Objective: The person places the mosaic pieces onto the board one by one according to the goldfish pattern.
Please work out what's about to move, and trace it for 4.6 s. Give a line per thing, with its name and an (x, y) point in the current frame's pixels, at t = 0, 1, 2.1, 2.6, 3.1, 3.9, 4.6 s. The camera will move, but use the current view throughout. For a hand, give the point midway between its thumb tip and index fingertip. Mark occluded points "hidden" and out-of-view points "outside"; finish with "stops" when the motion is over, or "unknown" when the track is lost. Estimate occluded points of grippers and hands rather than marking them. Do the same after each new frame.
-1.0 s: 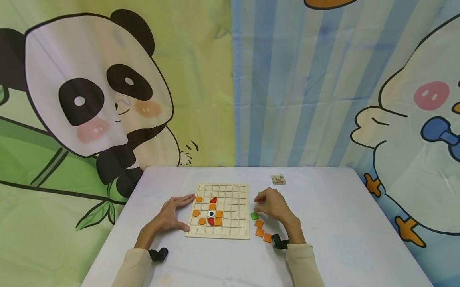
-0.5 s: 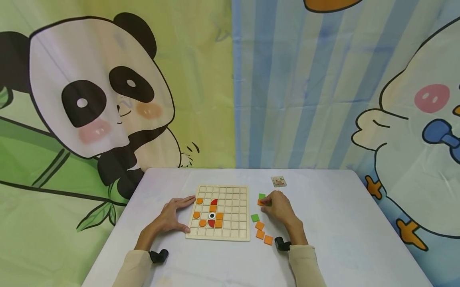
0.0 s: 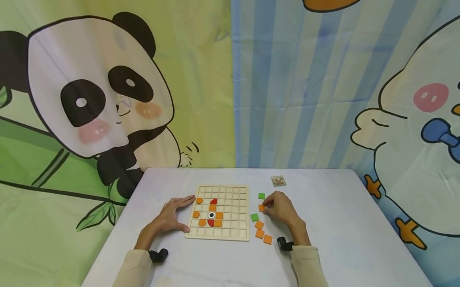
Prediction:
orange square tile: (262, 208) (234, 207) (222, 208) stops
right hand: (262, 209) (234, 210) (220, 210) (220, 209) (218, 209) (245, 212) (259, 222)

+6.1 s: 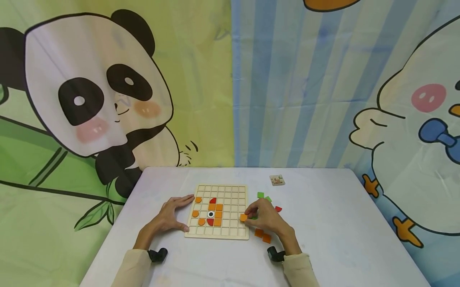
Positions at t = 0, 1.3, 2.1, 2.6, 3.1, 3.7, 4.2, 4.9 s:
orange square tile: (244, 218) (227, 223) stops
orange square tile: (259, 233) (259, 233) (259, 233) (259, 233) (258, 232) (258, 231) (256, 223) (245, 218)
right hand: (244, 221) (226, 225) (225, 225) (243, 226) (258, 236) (259, 234) (256, 226) (245, 222)

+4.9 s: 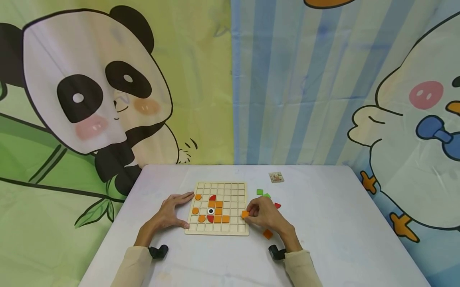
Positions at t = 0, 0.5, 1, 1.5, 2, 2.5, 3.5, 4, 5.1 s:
orange square tile: (245, 214) (238, 211) (231, 210) (228, 211) stops
orange square tile: (267, 234) (267, 234) (267, 234) (267, 234) (267, 234) (267, 234) (266, 233) (265, 231) (241, 206)
right hand: (245, 218) (238, 214) (231, 213) (227, 214) (225, 213) (236, 211) (267, 236) (266, 234) (239, 208)

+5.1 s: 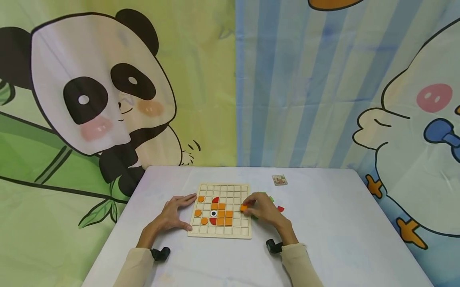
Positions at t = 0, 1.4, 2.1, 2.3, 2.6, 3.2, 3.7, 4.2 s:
orange square tile: (244, 208) (231, 207) stops
right hand: (241, 210) (230, 207) (232, 204) (240, 200) (253, 204) (258, 215) (273, 211) (276, 211)

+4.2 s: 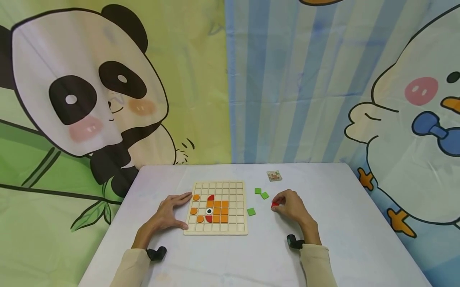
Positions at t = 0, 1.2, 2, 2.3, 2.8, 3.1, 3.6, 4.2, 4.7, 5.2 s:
red quarter-circle tile: (275, 205) (234, 215) stops
right hand: (271, 207) (231, 219) (231, 218) (231, 219) (231, 219) (230, 218) (240, 206) (264, 197) (266, 200) (261, 201)

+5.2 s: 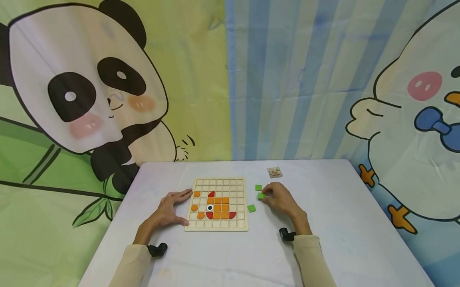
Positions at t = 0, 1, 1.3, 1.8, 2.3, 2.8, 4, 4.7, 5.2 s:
green square tile: (261, 196) (242, 193) stops
green square tile: (252, 208) (252, 208) (252, 208) (252, 208) (252, 208) (250, 205) (233, 195) stops
right hand: (261, 198) (241, 194) (238, 195) (244, 197) (251, 211) (249, 208) (230, 195) (249, 186) (257, 188)

